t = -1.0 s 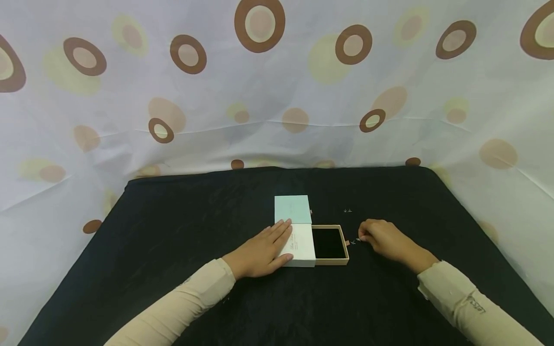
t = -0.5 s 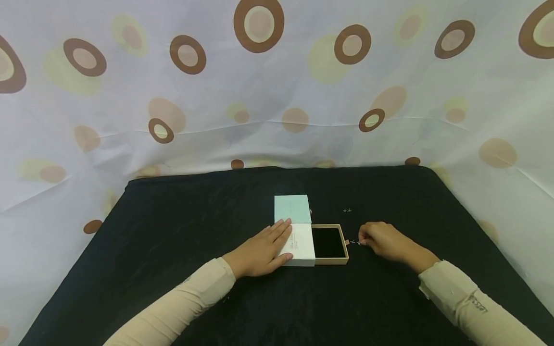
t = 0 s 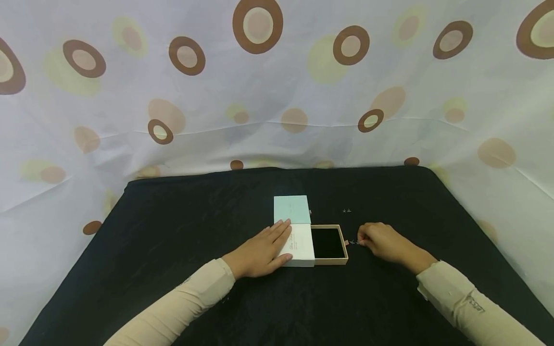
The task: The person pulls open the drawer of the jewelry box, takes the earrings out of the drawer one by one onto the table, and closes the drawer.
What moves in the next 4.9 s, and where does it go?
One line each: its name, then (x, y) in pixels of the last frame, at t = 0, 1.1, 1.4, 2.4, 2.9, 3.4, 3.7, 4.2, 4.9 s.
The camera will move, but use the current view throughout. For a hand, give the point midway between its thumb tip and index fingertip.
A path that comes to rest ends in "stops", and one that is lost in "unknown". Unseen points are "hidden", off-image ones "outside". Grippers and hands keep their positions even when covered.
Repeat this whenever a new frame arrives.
right hand: (363, 239) (363, 239) (363, 240) (350, 242) (349, 244) stops

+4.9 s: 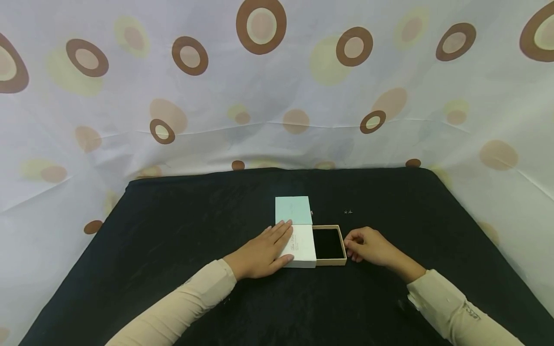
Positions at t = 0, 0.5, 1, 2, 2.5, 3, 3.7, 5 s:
tan jewelry box drawer with black lining: (329, 245) (328, 246) (327, 246) (321, 246) (320, 245) (318, 246) (317, 245) hidden
right hand: (347, 243) (345, 244) (343, 244) (333, 243) (331, 244) (329, 243) (324, 243) (319, 243)

